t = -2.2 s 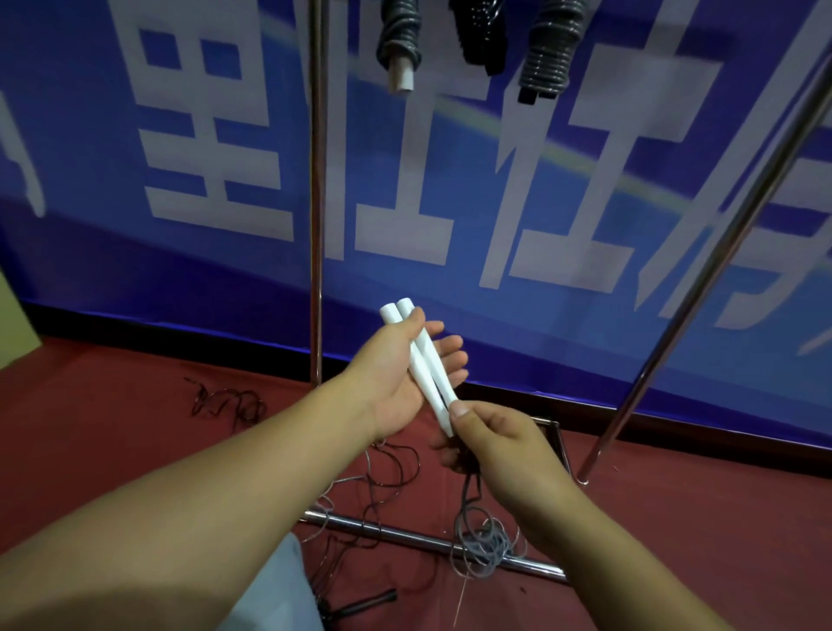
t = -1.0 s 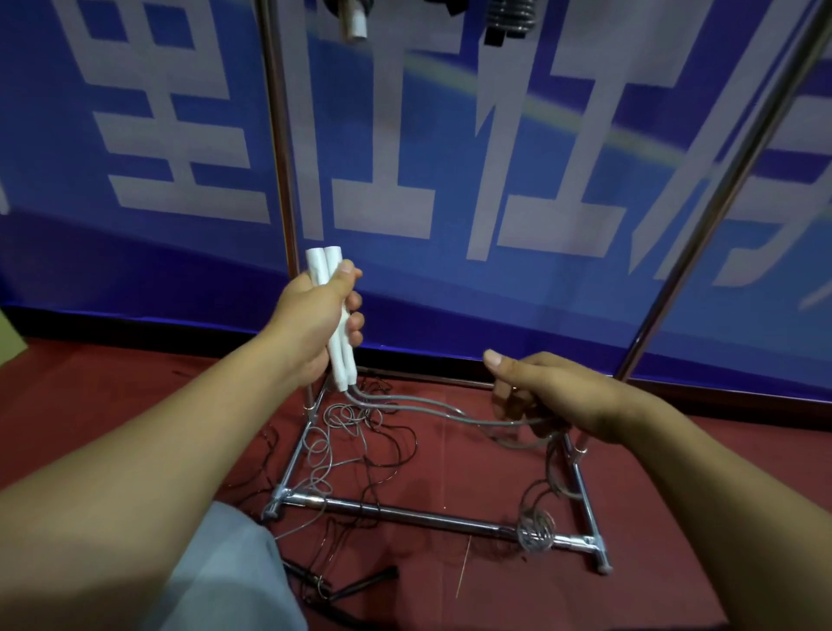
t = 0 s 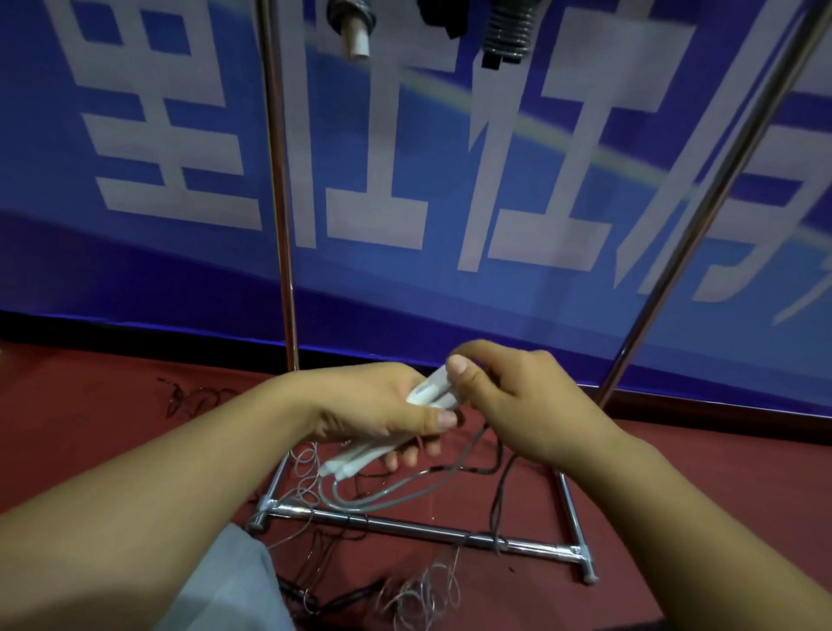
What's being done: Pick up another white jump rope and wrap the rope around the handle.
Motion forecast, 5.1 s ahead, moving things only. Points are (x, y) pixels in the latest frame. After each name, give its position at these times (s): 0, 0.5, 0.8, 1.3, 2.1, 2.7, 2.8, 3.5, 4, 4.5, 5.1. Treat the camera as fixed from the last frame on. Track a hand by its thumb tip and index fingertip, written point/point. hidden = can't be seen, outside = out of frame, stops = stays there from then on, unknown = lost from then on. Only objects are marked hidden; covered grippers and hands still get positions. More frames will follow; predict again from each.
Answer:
white-handled jump rope with gray cord: (397, 423) (418, 398) (429, 394) (428, 383) (394, 385) (396, 373) (399, 375) (399, 389) (411, 373) (418, 415) (440, 406)
left hand: (456, 416)/(438, 436) (455, 405)/(451, 418) (449, 388)/(447, 417) (440, 392)/(439, 411) (404, 395)/(405, 403) (408, 376)/(410, 394) (411, 378)/(407, 399) (405, 400)/(411, 408) (415, 368)/(425, 394) (427, 427)/(422, 453) (447, 415)/(445, 446)
right hand: (453, 354)/(449, 376) (465, 342)/(469, 384) (479, 337)/(483, 386) (480, 334)/(473, 377) (503, 412)/(529, 446) (518, 347)/(522, 375) (520, 351)/(523, 377) (528, 359)/(523, 375) (546, 356)/(543, 368) (543, 348)/(538, 359) (550, 343)/(545, 352)

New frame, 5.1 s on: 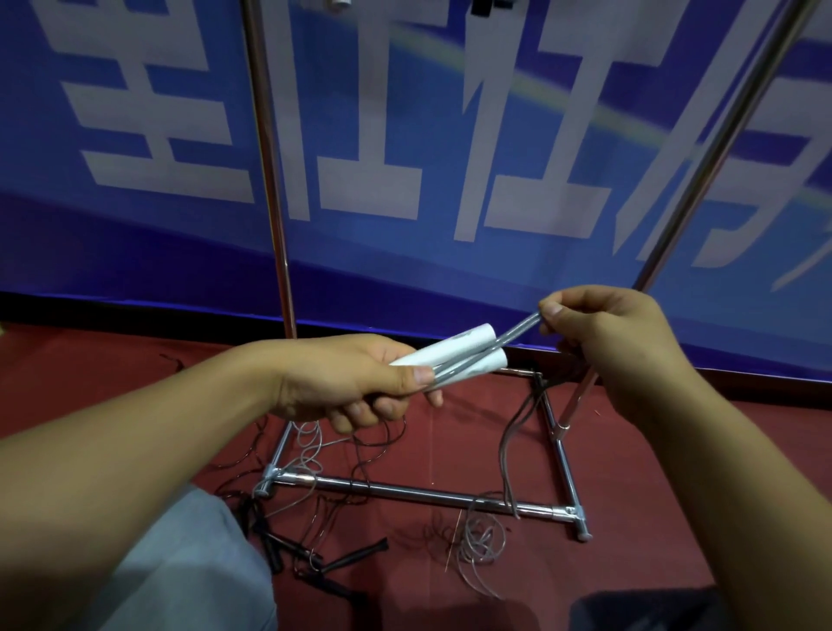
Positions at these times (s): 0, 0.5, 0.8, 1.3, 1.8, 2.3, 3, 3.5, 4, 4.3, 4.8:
white-handled jump rope with gray cord: (432, 367) (427, 349) (411, 318) (392, 314) (363, 307) (379, 352) (433, 431) (452, 427) (467, 446) (452, 413) (450, 434)
left hand: (437, 374)/(436, 404) (433, 362)/(439, 386) (425, 327)/(429, 351) (400, 323)/(385, 342) (370, 316)/(356, 333) (383, 364)/(372, 375) (437, 442)/(422, 469) (454, 445)/(423, 452) (473, 466)/(429, 466) (460, 432)/(416, 436) (451, 453)/(430, 470)
right hand: (542, 303)/(536, 312) (525, 319)/(524, 327) (517, 317)/(521, 331) (497, 344)/(504, 359) (507, 344)/(524, 383) (489, 346)/(516, 372) (497, 314)/(498, 346) (492, 323)/(517, 359) (457, 350)/(482, 374) (481, 327)/(499, 359) (518, 296)/(526, 321)

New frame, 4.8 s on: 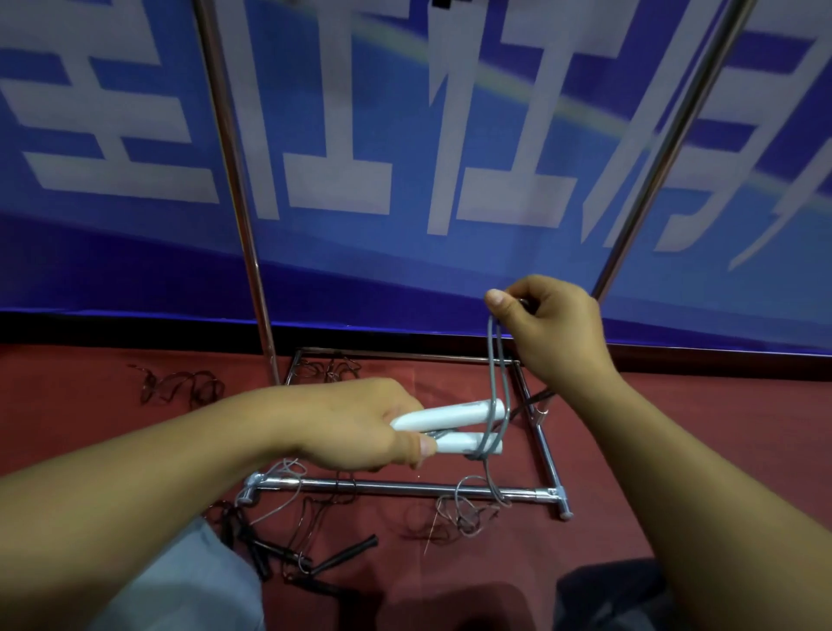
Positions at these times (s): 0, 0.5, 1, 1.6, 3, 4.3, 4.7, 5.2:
white-handled jump rope with gray cord: (432, 428) (425, 435) (435, 360) (376, 283) (364, 281) (405, 375) (421, 410) (442, 434)
left hand: (434, 446)/(414, 464) (433, 451)/(417, 477) (443, 373)/(441, 403) (381, 282)/(399, 311) (368, 284)/(381, 313) (408, 384)/(394, 410) (425, 424)/(392, 435) (442, 450)/(404, 450)
right hand: (492, 288)/(501, 312) (487, 282)/(495, 304) (464, 325)/(470, 336) (465, 287)/(474, 329) (437, 337)/(449, 370) (464, 325)/(482, 334) (450, 346)/(472, 356) (450, 376)/(472, 392)

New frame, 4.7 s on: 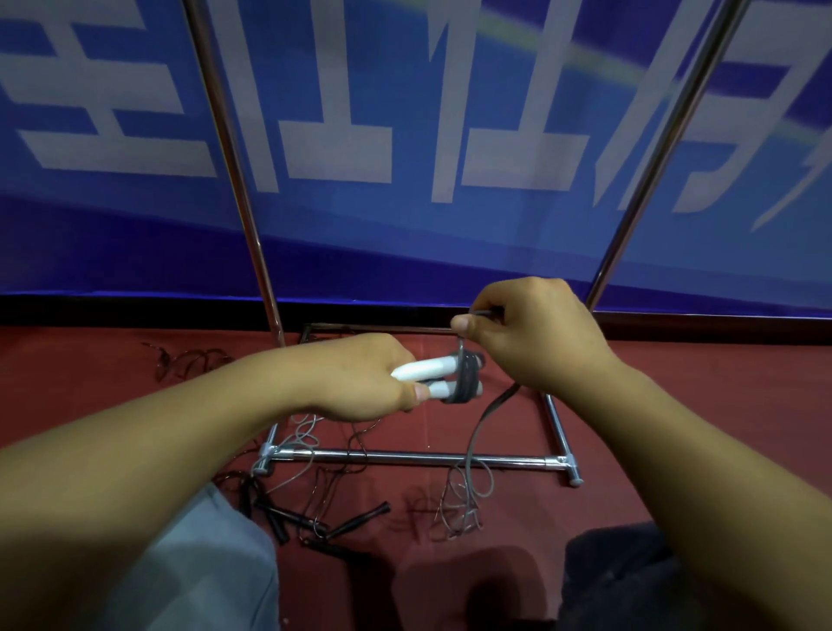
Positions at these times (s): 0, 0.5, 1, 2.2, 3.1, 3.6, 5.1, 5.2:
white-handled jump rope with gray cord: (422, 377) (445, 401) (438, 397) (380, 237) (375, 243) (387, 254) (405, 350) (403, 337)
left hand: (427, 391)/(394, 402) (444, 416)/(405, 417) (441, 412)/(405, 425) (386, 237)/(416, 268) (381, 246)/(398, 278) (392, 258)/(409, 269) (419, 357)/(420, 372) (413, 345)/(412, 361)
right hand: (451, 311)/(474, 322) (452, 343)/(475, 359) (470, 308)/(492, 323) (451, 277)/(466, 296) (459, 266)/(463, 305) (474, 272)/(478, 311) (431, 323)/(440, 306) (440, 313)/(455, 299)

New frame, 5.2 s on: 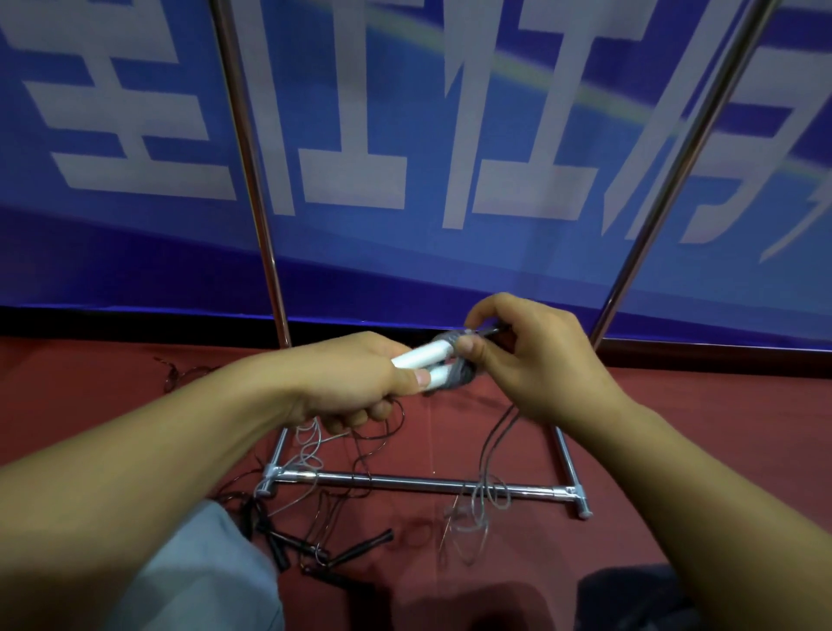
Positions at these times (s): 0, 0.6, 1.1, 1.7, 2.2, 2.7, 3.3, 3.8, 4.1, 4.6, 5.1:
white-handled jump rope with gray cord: (419, 364) (420, 358) (435, 404) (441, 410) (457, 397) (434, 310) (425, 302) (433, 310) (437, 303) (429, 311) (430, 321)
left hand: (429, 373)/(428, 389) (430, 366)/(424, 381) (437, 412)/(433, 430) (442, 420)/(446, 446) (458, 411)/(459, 435) (440, 310)/(467, 328) (431, 298)/(461, 318) (437, 305)/(453, 336) (439, 304)/(453, 328) (432, 314)/(436, 340) (428, 326)/(434, 345)
right hand: (456, 342)/(470, 328) (452, 360)/(474, 354) (443, 369)/(463, 362) (456, 361)/(478, 357) (449, 347)/(471, 399) (459, 322)/(456, 341) (474, 319)/(480, 337) (490, 326)/(508, 362) (504, 338)/(501, 381) (482, 360)/(500, 403) (479, 364)/(492, 391)

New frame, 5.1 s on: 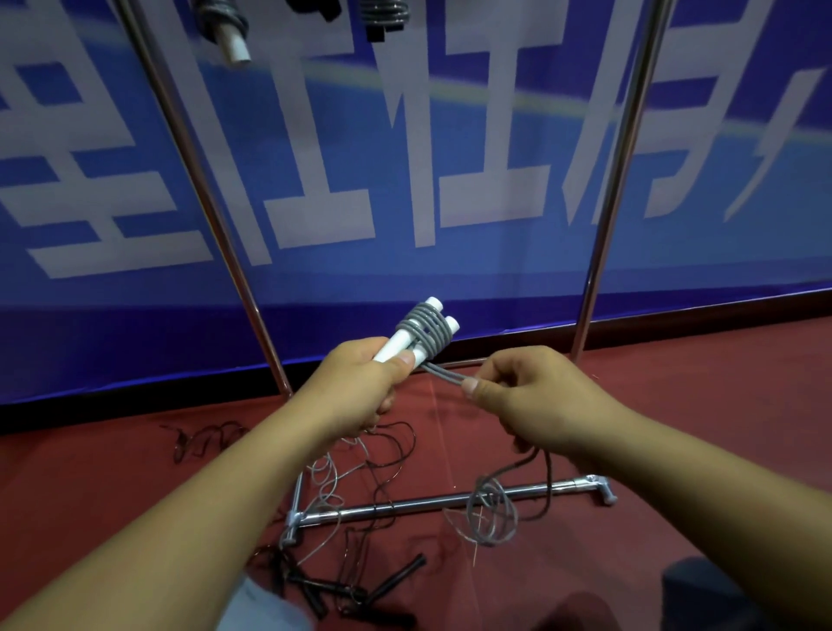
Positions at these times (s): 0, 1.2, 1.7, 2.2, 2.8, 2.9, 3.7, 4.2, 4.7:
white-handled jump rope with gray cord: (408, 346) (437, 457) (463, 456) (455, 464) (465, 481) (463, 465) (433, 344) (422, 343) (411, 347)
left hand: (408, 351)/(417, 368) (449, 468)/(406, 475) (474, 459)/(451, 487) (461, 468)/(446, 495) (466, 498)/(441, 519) (464, 481)/(444, 505) (437, 341)/(454, 371) (425, 336)/(440, 365) (417, 348)/(404, 379)
right hand: (462, 379)/(478, 402) (435, 417)/(437, 427) (462, 410)/(475, 431) (463, 422)/(467, 437) (465, 430)/(477, 440) (462, 425)/(478, 429) (484, 338)/(485, 376) (468, 375)/(477, 404) (453, 414)/(470, 431)

